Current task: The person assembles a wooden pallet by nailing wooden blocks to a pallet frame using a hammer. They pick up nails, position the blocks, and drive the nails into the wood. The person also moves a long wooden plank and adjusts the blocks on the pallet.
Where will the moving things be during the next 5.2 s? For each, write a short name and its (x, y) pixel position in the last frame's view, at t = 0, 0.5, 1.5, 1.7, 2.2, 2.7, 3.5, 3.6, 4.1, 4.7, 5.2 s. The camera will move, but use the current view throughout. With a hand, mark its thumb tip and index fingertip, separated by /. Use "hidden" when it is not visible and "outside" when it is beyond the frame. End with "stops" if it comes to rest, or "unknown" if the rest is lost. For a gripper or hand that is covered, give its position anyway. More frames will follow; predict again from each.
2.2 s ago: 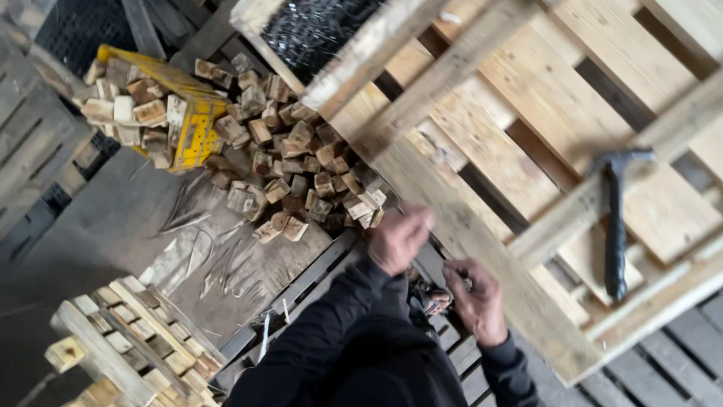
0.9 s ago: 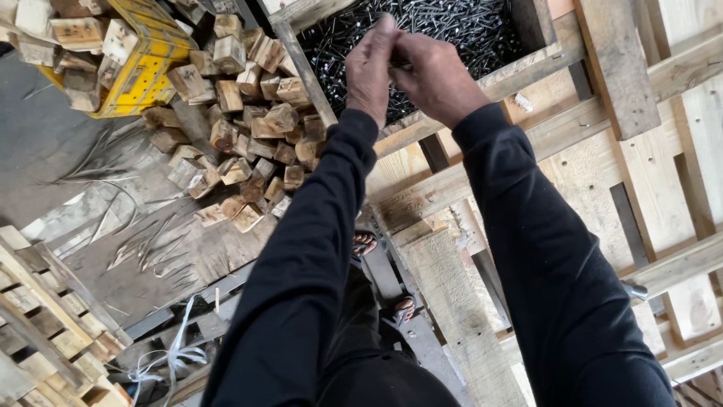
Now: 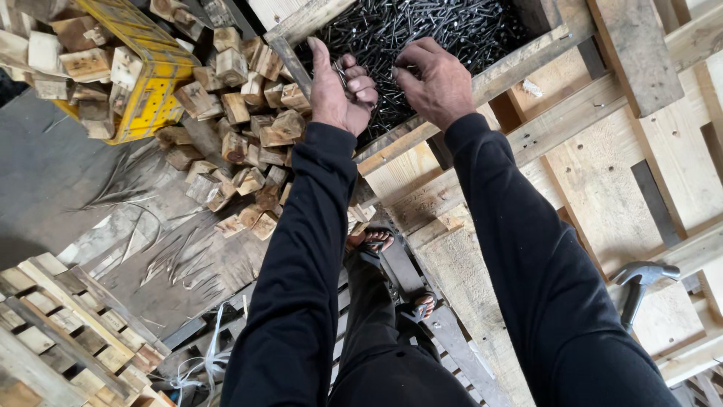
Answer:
claw hammer with black grip: (635, 292) (635, 292) (642, 337) outside outside outside outside outside outside outside outside
handful of dark nails: (346, 81) (398, 105) (517, 376) (521, 371) (523, 352) (529, 393) (534, 396) (538, 385) (542, 391) (550, 396) (547, 389)
long weathered wooden plank: (474, 311) (474, 311) (474, 311) (474, 311) (467, 322) (478, 339) (471, 329) (476, 333) (480, 341) (490, 351) (489, 350)
left hand: (314, 40)/(345, 65) (380, 64)/(395, 63) (529, 391)/(518, 385) (525, 383)/(514, 377) (529, 360)/(517, 354) outside/(527, 402) (534, 397)/(543, 397) (540, 389)/(548, 388) (548, 389)/(552, 386) (554, 398)/(559, 391) (551, 396)/(553, 389)
right hand: (399, 69)/(403, 69) (468, 86)/(466, 83) (568, 320)/(584, 323) (596, 368)/(606, 363) outside outside outside outside outside outside outside

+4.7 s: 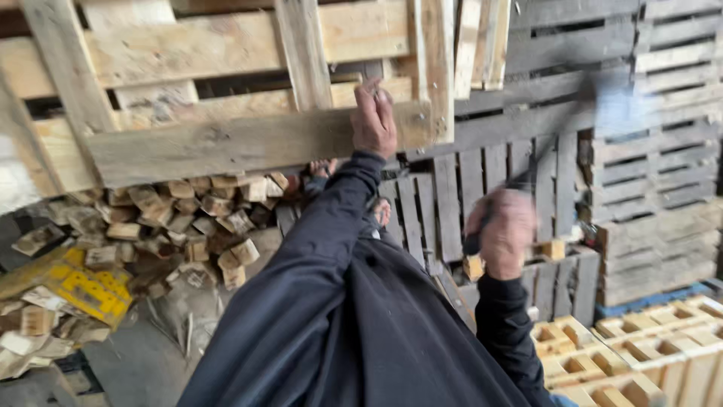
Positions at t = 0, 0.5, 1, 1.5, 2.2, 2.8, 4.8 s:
claw hammer with black grip: (554, 147) (500, 142) (473, 147) (458, 149) (424, 168) (417, 181) (623, 322)
handful of dark nails: (378, 94) (371, 92) (374, 89) (376, 90) (365, 152) (358, 130) (345, 93)
left hand: (380, 90)/(379, 78) (379, 92)/(378, 84) (382, 93)/(380, 83) (384, 85)/(382, 85) (356, 127)/(362, 129) (380, 133)/(377, 136) (351, 88)/(350, 84)
right hand: (506, 202)/(489, 200) (481, 205)/(469, 218) (465, 199)/(461, 210) (444, 199)/(442, 208) (418, 209)/(414, 220) (404, 218)/(400, 230) (543, 305)/(532, 272)

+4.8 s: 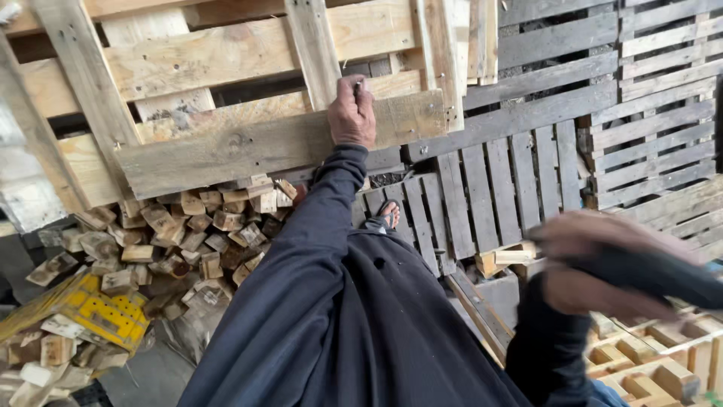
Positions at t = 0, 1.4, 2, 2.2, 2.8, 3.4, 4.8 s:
claw hammer with black grip: (661, 275) (438, 141) (419, 77) (420, 64) (342, 203) (324, 216) (368, 181)
handful of dark nails: (357, 88) hidden hidden (248, 190) (253, 225) (235, 245) (284, 134)
left hand: (363, 83)/(362, 80) (313, 149)/(308, 153) (296, 149)/(268, 152) (254, 174)/(249, 177) (241, 211)/(246, 204) (219, 230)/(223, 226) (310, 139)/(309, 135)
right hand: (578, 270)/(561, 240) (446, 186)/(448, 198) (444, 118)/(458, 125) (446, 109)/(458, 111) (362, 245)/(370, 239) (335, 264)/(341, 258) (368, 234)/(372, 236)

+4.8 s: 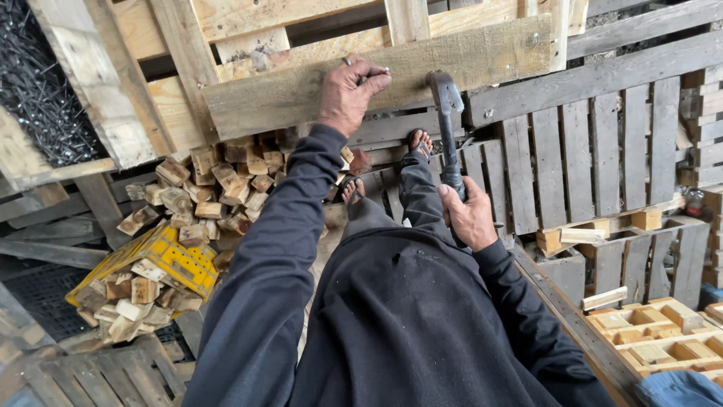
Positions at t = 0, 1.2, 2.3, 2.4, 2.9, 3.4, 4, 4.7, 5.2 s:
claw hammer with black grip: (446, 130) (441, 135) (386, 175) (372, 175) (370, 159) (439, 188) (471, 131) (684, 309) (688, 264)
handful of dark nails: (359, 75) (374, 69) hidden hidden hidden (304, 75) hidden hidden hidden
left hand: (387, 80)/(386, 76) (404, 88)/(401, 85) (367, 122)/(330, 50) (368, 119)/(332, 48) (370, 119)/(335, 48) (314, 59)/(306, 56) (292, 53)/(299, 50) (313, 52)/(317, 54) (321, 59)/(319, 54)
right hand: (444, 188)/(447, 192) (440, 196)/(444, 204) (419, 217)/(429, 203) (409, 211)/(417, 195) (397, 193)/(405, 172) (434, 233)/(444, 227) (461, 181)/(467, 188) (589, 282)/(542, 223) (637, 259)/(590, 219)

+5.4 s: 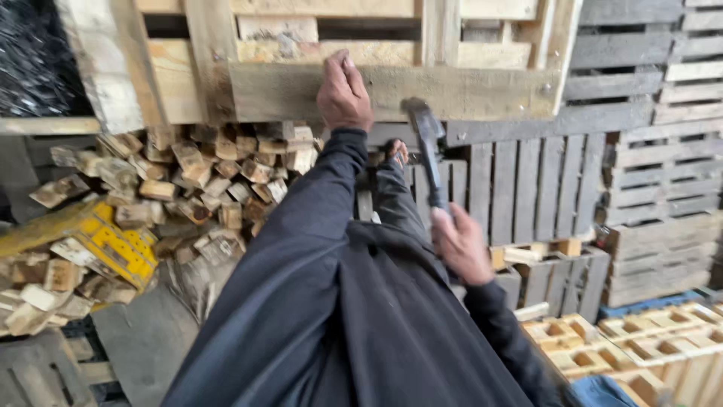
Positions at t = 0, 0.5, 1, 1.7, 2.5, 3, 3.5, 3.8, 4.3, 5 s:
claw hammer with black grip: (430, 158) (467, 143) (465, 155) (461, 139) (455, 133) (624, 168) (692, 242) (469, 118) (436, 133) (434, 150)
handful of dark nails: hidden hidden hidden (349, 91) (359, 79) hidden hidden hidden hidden hidden
left hand: (348, 59)/(345, 53) (346, 56)/(343, 52) (348, 58)/(346, 54) (361, 78)/(359, 81) (393, 87)/(393, 81) (349, 35)/(348, 25) (331, 32)/(331, 30) (334, 29)/(332, 27) (333, 26)/(330, 24) (333, 22)/(333, 19)
right hand: (444, 212)/(443, 219) (467, 203)/(462, 204) (459, 195)/(456, 207) (451, 186)/(447, 199) (455, 190)/(451, 201) (521, 202)/(503, 192) (669, 257)/(650, 227) (471, 168)/(465, 187) (459, 174)/(456, 187) (444, 184)/(442, 197)

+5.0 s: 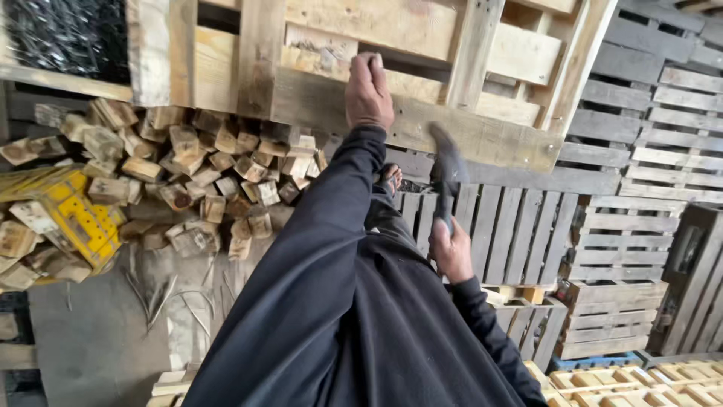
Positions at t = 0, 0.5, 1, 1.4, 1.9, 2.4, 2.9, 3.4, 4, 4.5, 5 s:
claw hammer with black grip: (445, 187) (426, 205) (413, 25) (464, 88) stops
long weathered wooden plank: (416, 122) (416, 122) (416, 122) (416, 122) (420, 117) (425, 119) (422, 129) (437, 128) (433, 125) (421, 120) (423, 122)
left hand: (378, 56)/(376, 53) (274, 90)/(278, 94) (273, 100)/(259, 96) (274, 99)/(262, 102) (295, 99)/(275, 65) (300, 104)/(280, 69) (287, 132)/(283, 67) (278, 136)/(274, 70) (279, 137)/(270, 78) (286, 133)/(276, 79) (291, 134)/(279, 63)
right hand: (445, 219)/(440, 231) (423, 241)/(419, 252) (453, 73)/(467, 54) (351, 182)/(339, 156) (326, 130)/(322, 114) (323, 133)/(330, 113) (501, 155)/(486, 159) (494, 148)/(486, 143) (336, 170)/(349, 136) (317, 134)/(306, 116) (321, 131)/(305, 110)

